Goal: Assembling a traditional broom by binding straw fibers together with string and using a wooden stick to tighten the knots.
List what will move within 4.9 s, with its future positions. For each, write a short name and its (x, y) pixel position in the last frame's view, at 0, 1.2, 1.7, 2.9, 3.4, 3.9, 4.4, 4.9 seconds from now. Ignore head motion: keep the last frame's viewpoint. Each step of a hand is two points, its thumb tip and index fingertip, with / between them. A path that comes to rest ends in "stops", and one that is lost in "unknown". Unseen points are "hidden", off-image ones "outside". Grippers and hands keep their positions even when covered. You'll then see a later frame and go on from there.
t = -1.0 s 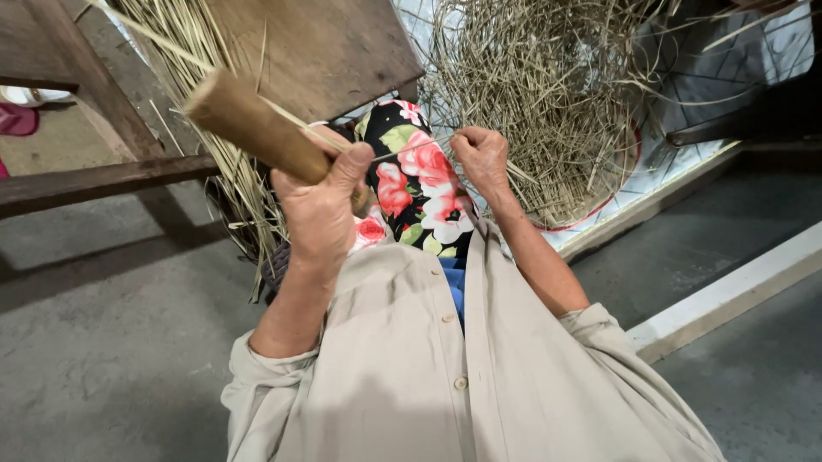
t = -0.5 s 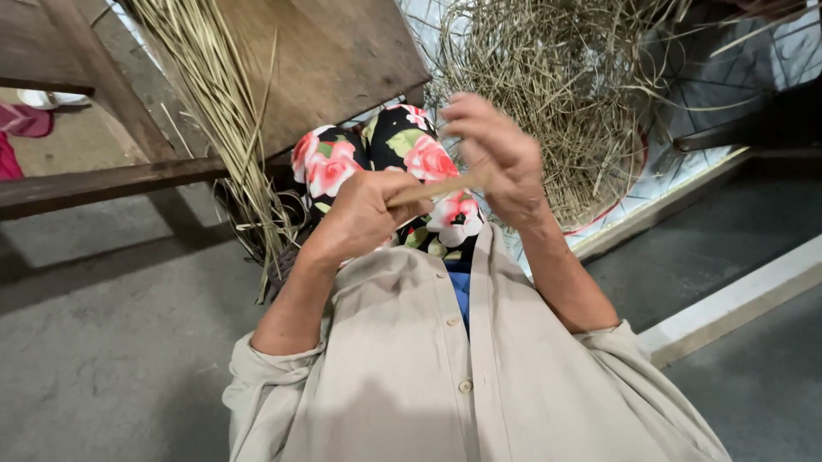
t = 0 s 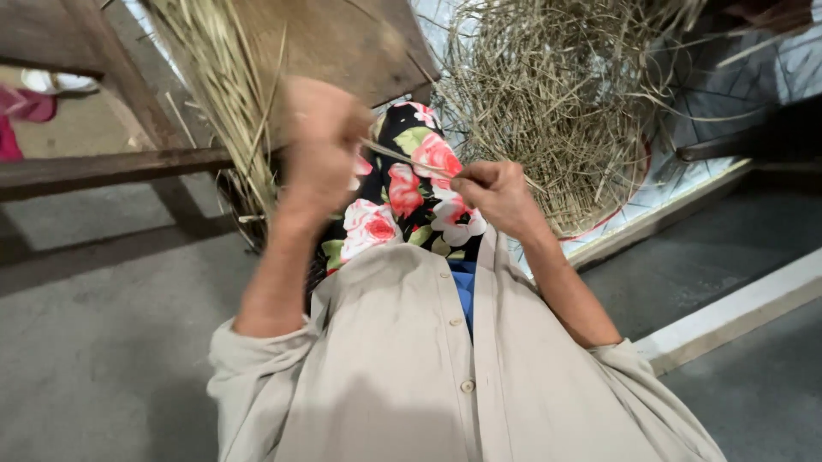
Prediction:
wooden stick: (349, 128) (407, 168) (368, 116) (294, 70) (407, 135) (429, 151) (314, 98) (415, 186)
single straw strand: (392, 154) (441, 190) (431, 171) (383, 163) (436, 179) (438, 189) (406, 177) (474, 193)
left hand: (357, 123)/(361, 128) (420, 161)/(421, 141) (376, 104)/(365, 117) (311, 53)/(310, 86) (423, 133)/(422, 159) (446, 151)/(426, 172) (328, 94)/(319, 119) (424, 194)/(431, 188)
right hand: (455, 182)/(456, 192) (485, 194)/(483, 206) (485, 205)/(484, 208) (450, 228)/(469, 243) (458, 187)/(460, 198) (440, 193)/(436, 198) (477, 219)/(472, 219) (478, 206)/(476, 203)

